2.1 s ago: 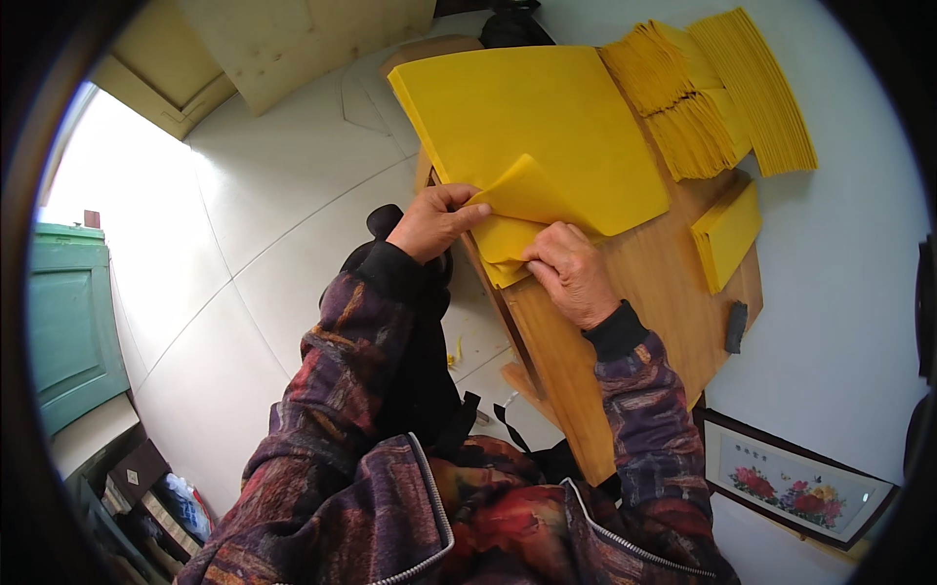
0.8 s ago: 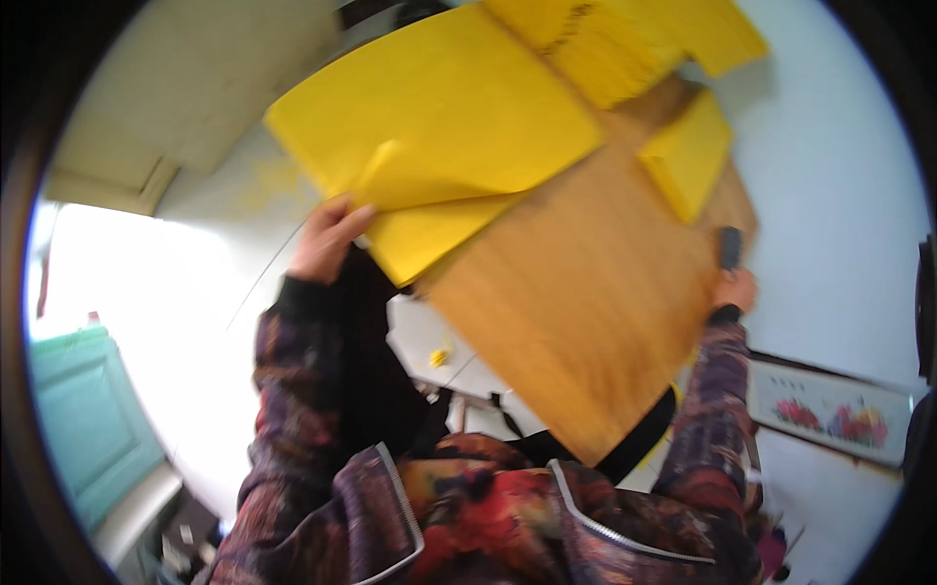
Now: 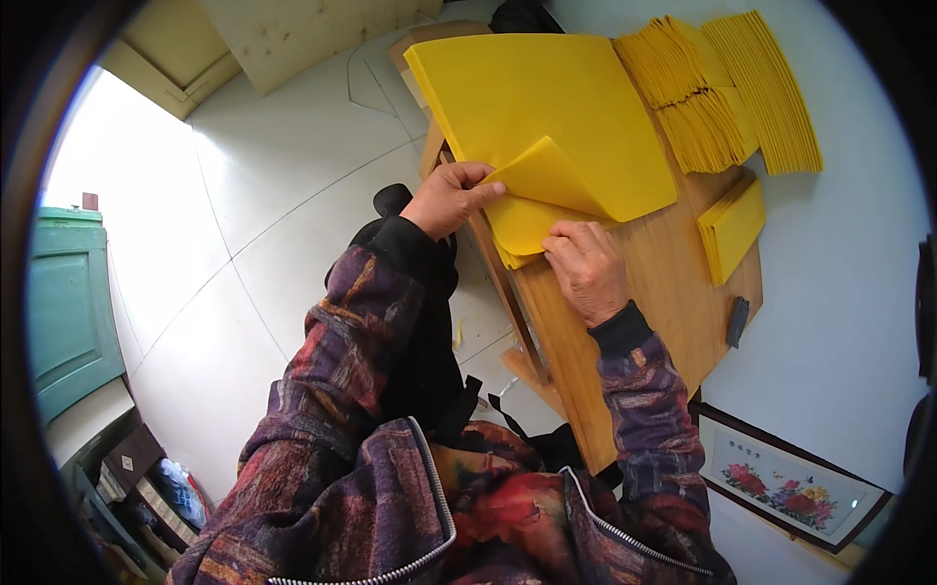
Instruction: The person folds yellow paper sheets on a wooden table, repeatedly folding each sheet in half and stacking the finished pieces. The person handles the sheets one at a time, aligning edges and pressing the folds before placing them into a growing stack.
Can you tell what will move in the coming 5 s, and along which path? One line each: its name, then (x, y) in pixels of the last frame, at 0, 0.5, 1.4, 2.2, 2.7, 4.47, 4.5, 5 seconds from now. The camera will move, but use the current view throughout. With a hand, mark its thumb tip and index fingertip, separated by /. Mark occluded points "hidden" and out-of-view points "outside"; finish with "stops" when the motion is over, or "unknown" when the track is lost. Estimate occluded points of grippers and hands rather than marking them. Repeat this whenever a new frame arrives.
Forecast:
right hand: (554, 252)/(553, 242) (554, 243)/(566, 239) (581, 167)/(590, 165) (556, 244)/(565, 239) (560, 224)/(568, 218) (553, 259)/(553, 241) (552, 259)/(552, 242) (556, 248)/(562, 241)

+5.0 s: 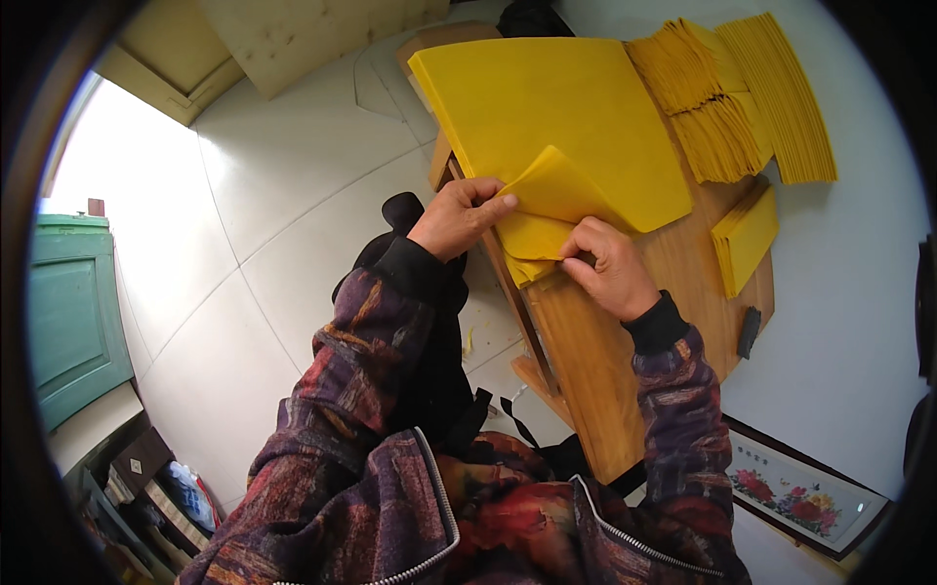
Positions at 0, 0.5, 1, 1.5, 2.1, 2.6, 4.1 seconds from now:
right hand: (568, 263)/(574, 256) (568, 259)/(576, 253) (574, 249)/(587, 248) (604, 209)/(615, 206) (563, 264)/(570, 258) (566, 262)/(576, 259) (566, 261)/(568, 257)

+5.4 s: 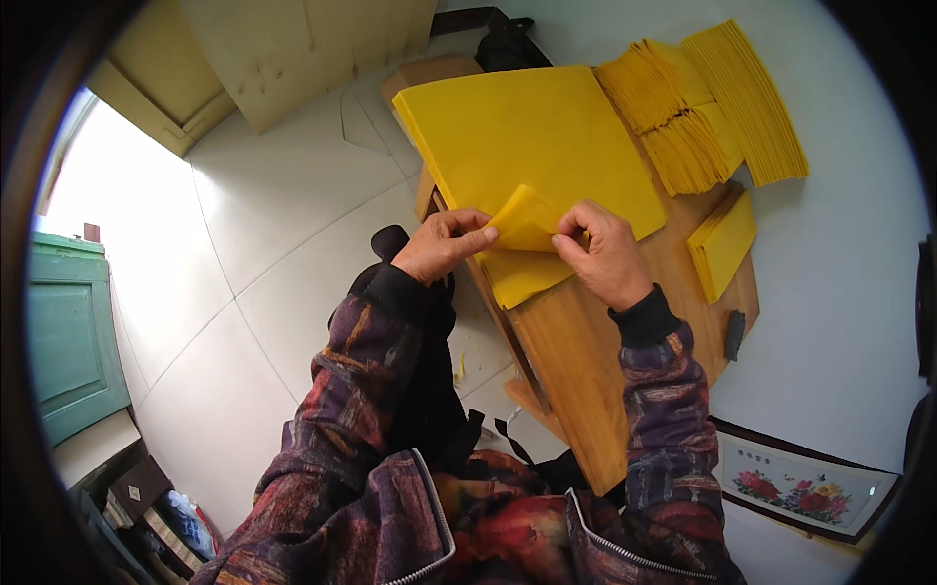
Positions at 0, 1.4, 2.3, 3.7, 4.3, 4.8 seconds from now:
right hand: (560, 240)/(570, 235) (541, 282)/(550, 281) (548, 268)/(562, 265) (550, 266)/(562, 262) (554, 254)/(567, 252) (564, 218)/(573, 214)

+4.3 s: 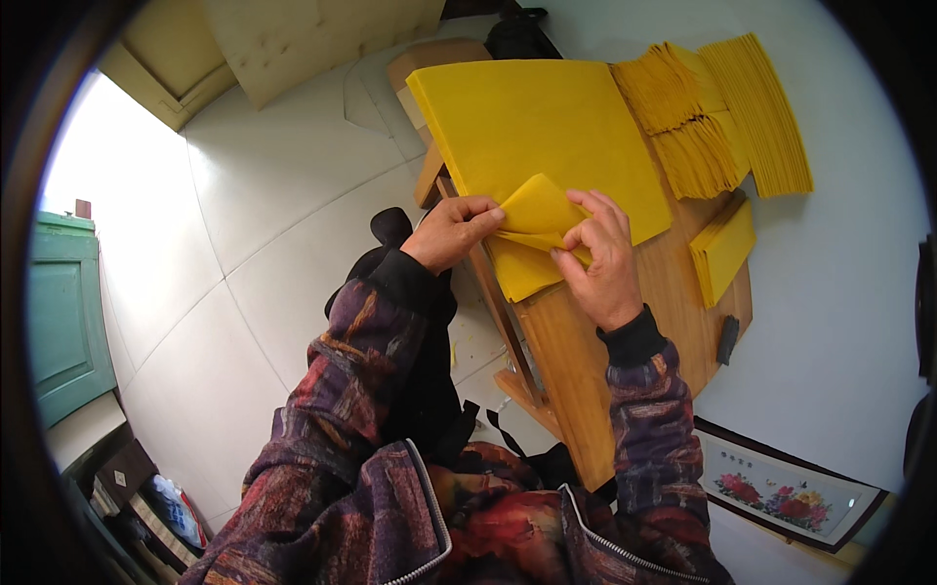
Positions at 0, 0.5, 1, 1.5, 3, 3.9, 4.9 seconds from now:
right hand: (563, 249)/(577, 248) (576, 214)/(586, 210) (543, 290)/(544, 275) (548, 279)/(546, 272) (574, 223)/(583, 217) (541, 282)/(542, 276) (556, 263)/(555, 263)

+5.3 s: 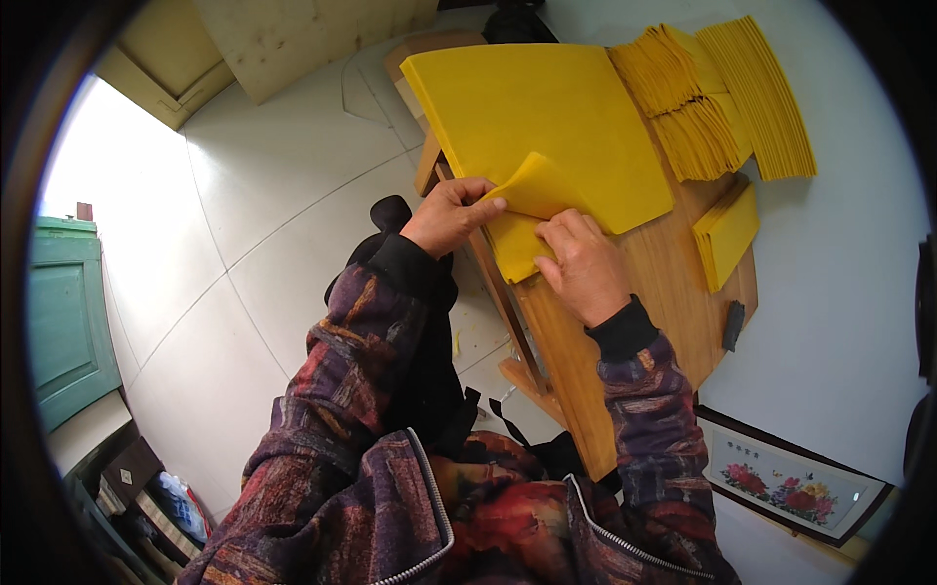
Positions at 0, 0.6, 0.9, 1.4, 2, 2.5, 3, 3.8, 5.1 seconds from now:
thin bunch of yellow paper sheets: (539, 127) (537, 126) (538, 126) (537, 127) (536, 126) (534, 127) (533, 125) (552, 126) (637, 344)
left hand: (504, 203)/(511, 202) (503, 203)/(510, 204) (503, 204)/(510, 204) (503, 203)/(509, 205) (503, 203)/(507, 208) (481, 228)/(510, 206) (489, 229)/(511, 206) (488, 206)/(493, 202) (535, 377)/(579, 343)
right hand: (546, 250)/(549, 239) (547, 241)/(551, 237) (545, 248)/(550, 245) (541, 243)/(546, 241) (550, 235)/(552, 236) (550, 235)/(554, 233) (553, 232)/(555, 231) (569, 233)/(568, 211) (624, 414)/(628, 416)

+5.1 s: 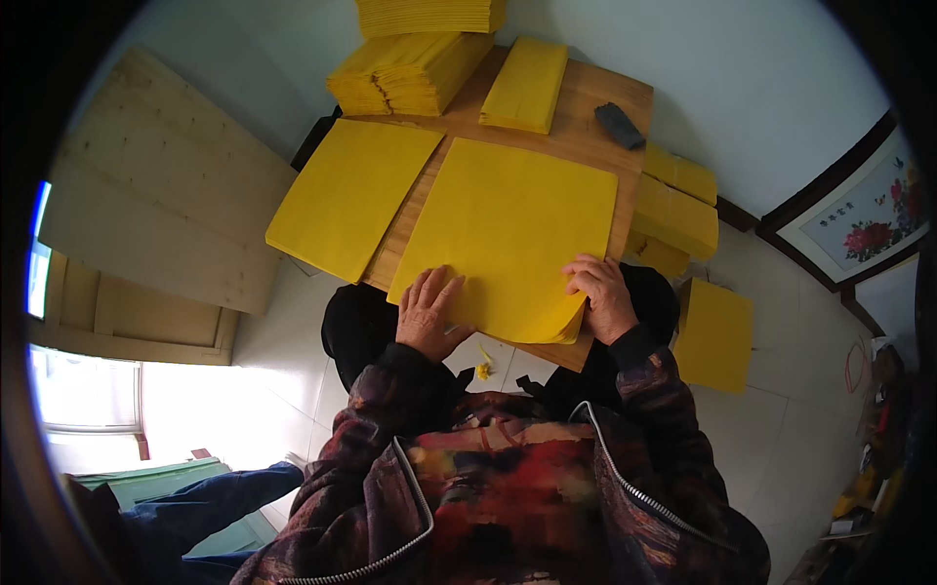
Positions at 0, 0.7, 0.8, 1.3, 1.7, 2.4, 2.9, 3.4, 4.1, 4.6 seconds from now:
thin bunch of yellow paper sheets: (509, 234) (515, 239) (514, 240) (514, 241) (522, 228) (515, 247) (516, 238) (499, 239) (504, 235) (535, 232)
left hand: (465, 327)/(458, 277) (447, 322)/(456, 285) (447, 323)/(456, 286) (433, 325)/(456, 291) (440, 277)/(471, 249) (456, 175)/(443, 164) (410, 268)/(390, 239) (423, 293)/(404, 285) (550, 395)/(559, 369) (540, 408)/(547, 386)
right hand: (581, 292)/(576, 291) (544, 304)/(539, 286) (530, 311)/(523, 288) (583, 232)/(592, 199) (591, 241)/(599, 218) (595, 240)/(609, 214) (577, 301)/(585, 271) (494, 327)/(487, 271) (553, 279)/(539, 273) (570, 274)/(558, 262)

